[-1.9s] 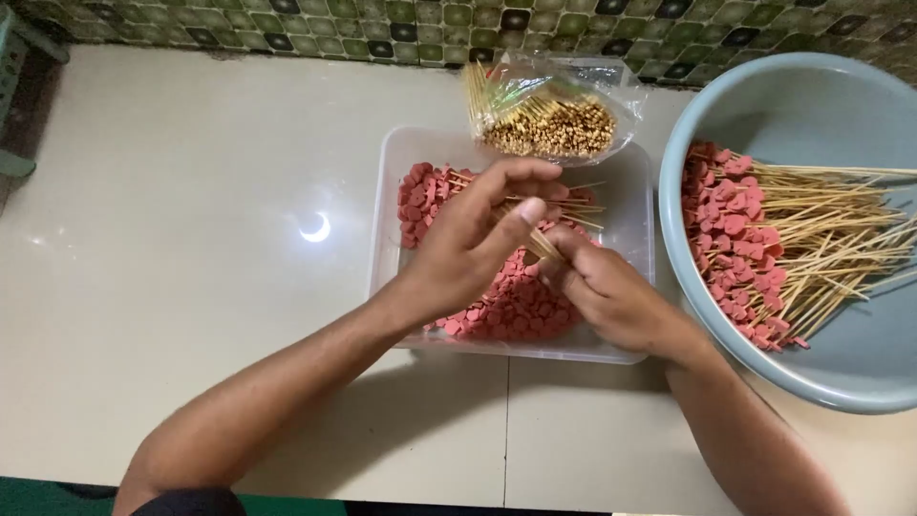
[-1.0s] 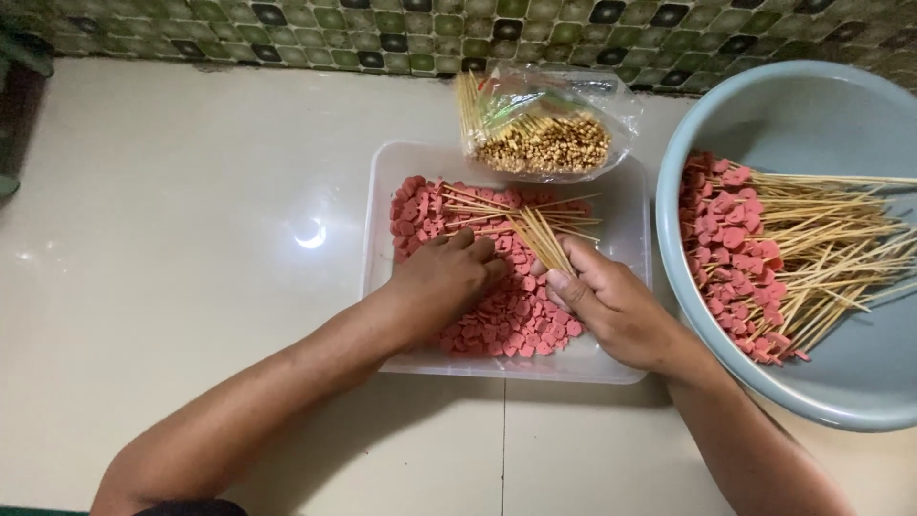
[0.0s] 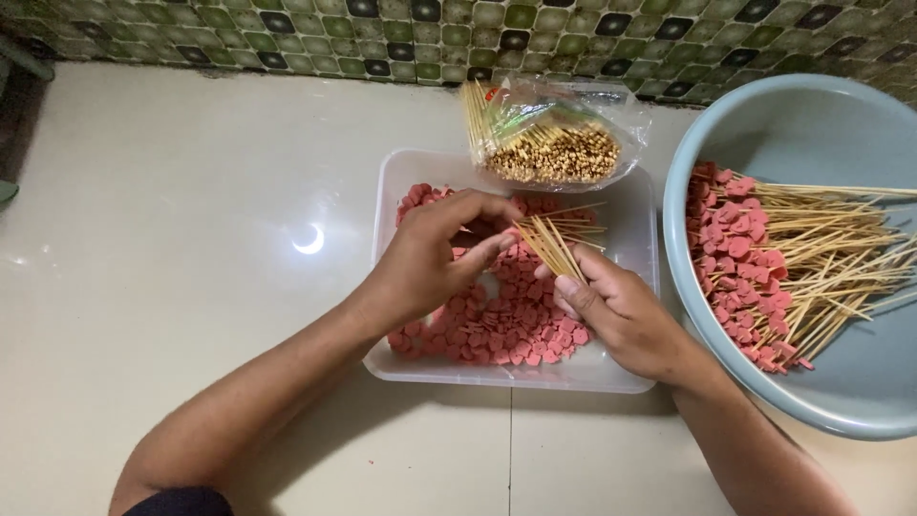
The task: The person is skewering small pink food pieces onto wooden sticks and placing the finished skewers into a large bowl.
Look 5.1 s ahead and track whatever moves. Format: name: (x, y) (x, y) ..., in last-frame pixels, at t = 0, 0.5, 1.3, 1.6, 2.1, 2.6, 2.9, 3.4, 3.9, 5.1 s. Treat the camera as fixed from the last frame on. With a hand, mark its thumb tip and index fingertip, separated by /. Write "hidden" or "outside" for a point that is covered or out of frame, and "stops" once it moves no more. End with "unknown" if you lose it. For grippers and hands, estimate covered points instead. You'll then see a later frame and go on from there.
bundle of wooden skewers: (553, 251) (564, 252) (567, 257) (569, 255) (570, 259) (573, 258) (576, 254) (567, 253) (565, 253) (598, 226)
left hand: (512, 235)/(520, 212) (507, 226)/(513, 201) (510, 232)/(516, 206) (510, 233)/(516, 207) (508, 229)/(514, 206) (509, 229)/(512, 207) (509, 229)/(513, 208) (505, 228)/(505, 208) (506, 235)/(505, 217) (502, 252)/(496, 264)
right hand: (568, 274)/(547, 293) (568, 279)/(552, 265) (563, 282)/(552, 269) (563, 279)/(553, 268) (564, 282)/(555, 275) (564, 282)/(555, 277) (565, 280)/(561, 265) (568, 276)/(554, 268) (565, 278)/(550, 265) (587, 250)/(566, 251)

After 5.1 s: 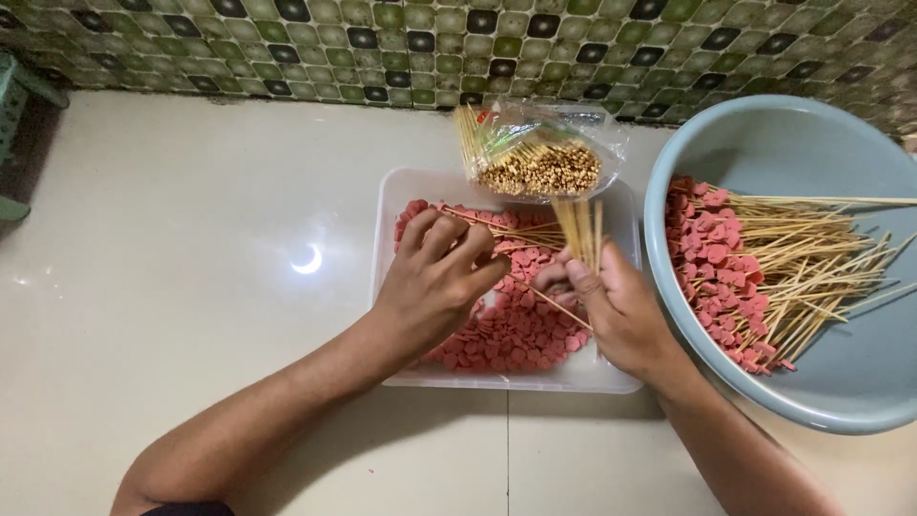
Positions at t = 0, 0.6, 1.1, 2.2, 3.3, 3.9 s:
bundle of wooden skewers: (582, 236) (554, 226) (520, 234) (536, 256) (546, 244) (555, 250)
small pink food piece: hidden hidden hidden hidden (517, 303) (513, 236)
left hand: (494, 262)/(488, 273) (470, 239)/(468, 244) (461, 233)/(461, 232) (491, 302)/(497, 281) (511, 314)/(515, 299) (515, 238)/(522, 223)
right hand: (573, 258)/(554, 261) (543, 269)/(537, 254) (527, 259)/(499, 234) (543, 273)/(536, 296) (560, 271)/(532, 274) (564, 280)/(555, 262)

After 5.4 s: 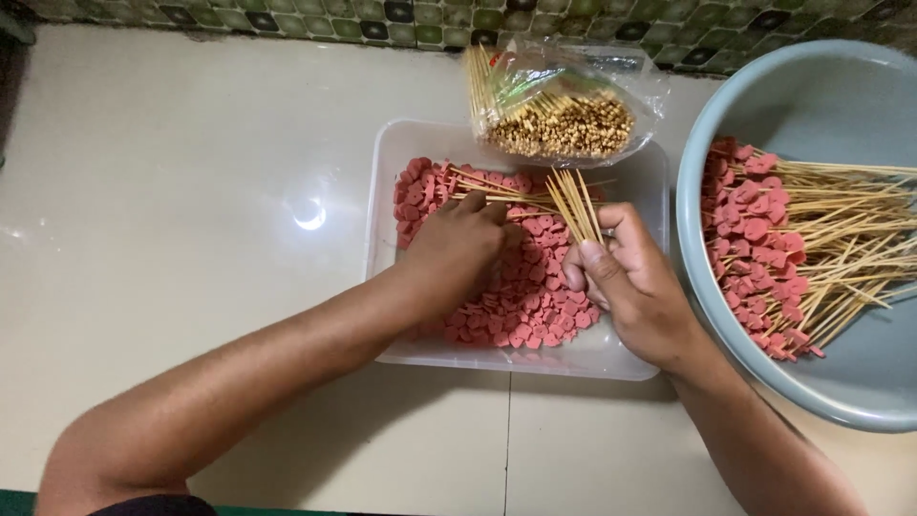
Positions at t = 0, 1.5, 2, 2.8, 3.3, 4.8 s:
bundle of wooden skewers: (576, 209) (566, 224) (569, 222) (570, 217) (562, 218) (544, 178)
left hand: (492, 257)/(507, 242) (516, 201)/(518, 185) (519, 210)/(522, 194) (525, 215)/(525, 205) (521, 234)/(523, 246) (452, 198)/(458, 185)
right hand: (589, 243)/(573, 233) (570, 259)/(558, 242) (572, 256)/(557, 241) (576, 252)/(558, 246) (575, 253)/(553, 257) (541, 203)/(532, 224)

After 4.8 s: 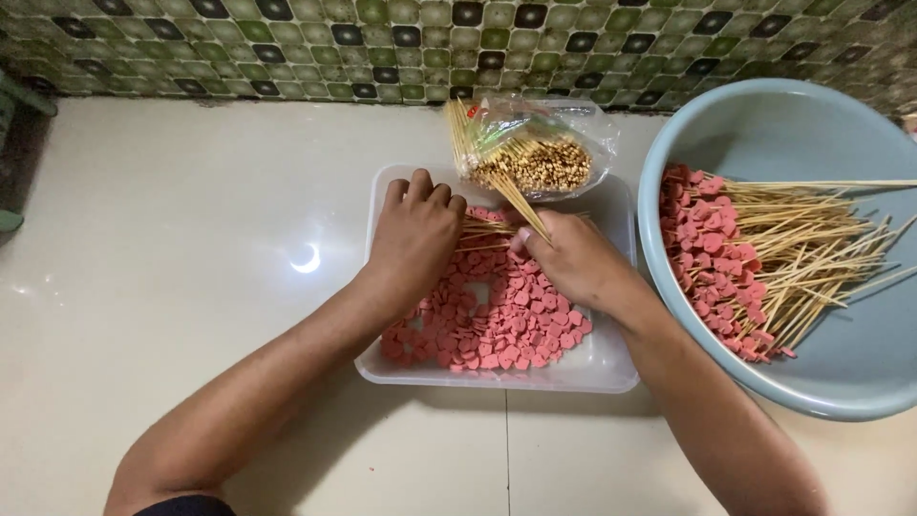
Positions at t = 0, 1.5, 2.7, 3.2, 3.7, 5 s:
bundle of wooden skewers: (523, 208) (539, 212) (546, 215) (548, 221) (548, 224) (561, 221)
small pink food piece: hidden hidden (515, 228) (497, 194) (497, 194) (508, 191)
left hand: (442, 231)/(447, 218) (489, 293)/(508, 280) (519, 237)/(513, 218) (498, 202)/(496, 179) (497, 200)/(497, 180) (500, 203)/(510, 190)
right hand: (521, 230)/(516, 249) (546, 240)/(518, 238) (558, 240)/(532, 235) (556, 248)/(544, 236) (553, 248)/(541, 240) (557, 245)/(553, 238)

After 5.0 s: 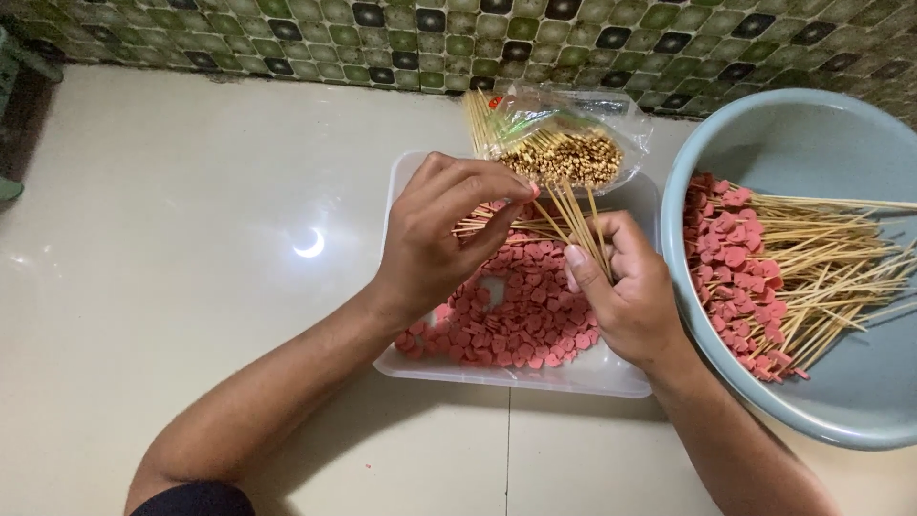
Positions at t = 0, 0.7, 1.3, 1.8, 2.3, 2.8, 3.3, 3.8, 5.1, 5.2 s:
bundle of wooden skewers: (580, 225) (581, 225) (581, 224) (579, 220) (614, 211) (571, 212) (576, 210) (557, 220) (538, 235) (548, 232)
left hand: (521, 203)/(534, 189) (518, 206)/(539, 194) (519, 208)/(539, 197) (536, 228)/(549, 240) (495, 238)/(490, 235) (469, 225)/(468, 216) (473, 244)/(483, 226) (469, 284)/(502, 274) (499, 278)/(522, 257) (506, 273)/(525, 248)
right hand: (575, 249)/(571, 241) (576, 249)/(572, 242) (577, 246)/(572, 241) (569, 245)/(554, 248) (607, 241)/(583, 241) (575, 240)/(554, 248) (576, 237)/(552, 244) (569, 241)/(544, 246) (549, 255)/(542, 279) (560, 251)/(543, 265)

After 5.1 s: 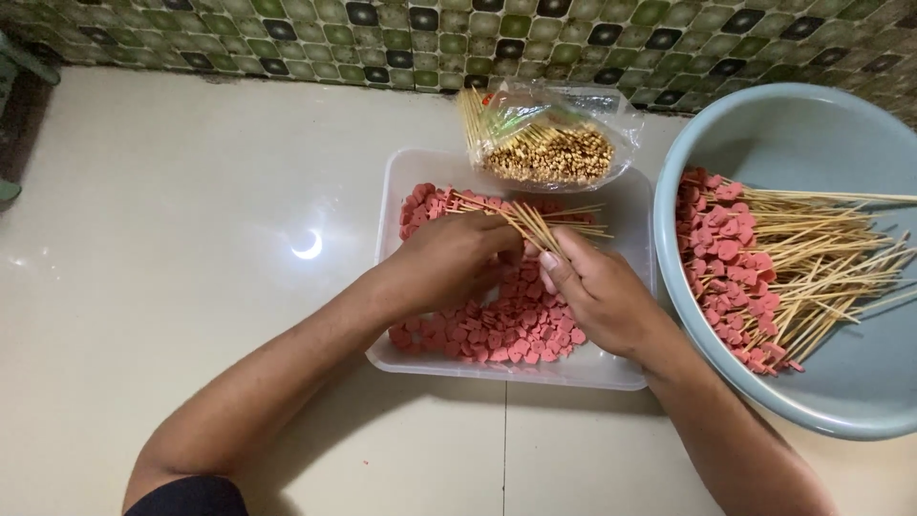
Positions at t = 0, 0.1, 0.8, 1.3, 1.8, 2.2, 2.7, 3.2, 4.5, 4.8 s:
bundle of wooden skewers: (533, 229) (543, 226) (559, 220) (559, 221) (551, 230) stops
left hand: (495, 273)/(518, 252) (502, 268)/(520, 242) (527, 229)/(537, 222) (482, 279)/(500, 270) (455, 266)/(477, 259) (464, 274)/(477, 269) (484, 275)/(501, 265) (516, 207)/(518, 176) stops
right hand: (543, 249)/(537, 273) (554, 245)/(538, 259) (565, 244)/(539, 236) (567, 246)/(541, 238) (559, 253)/(536, 247) stops

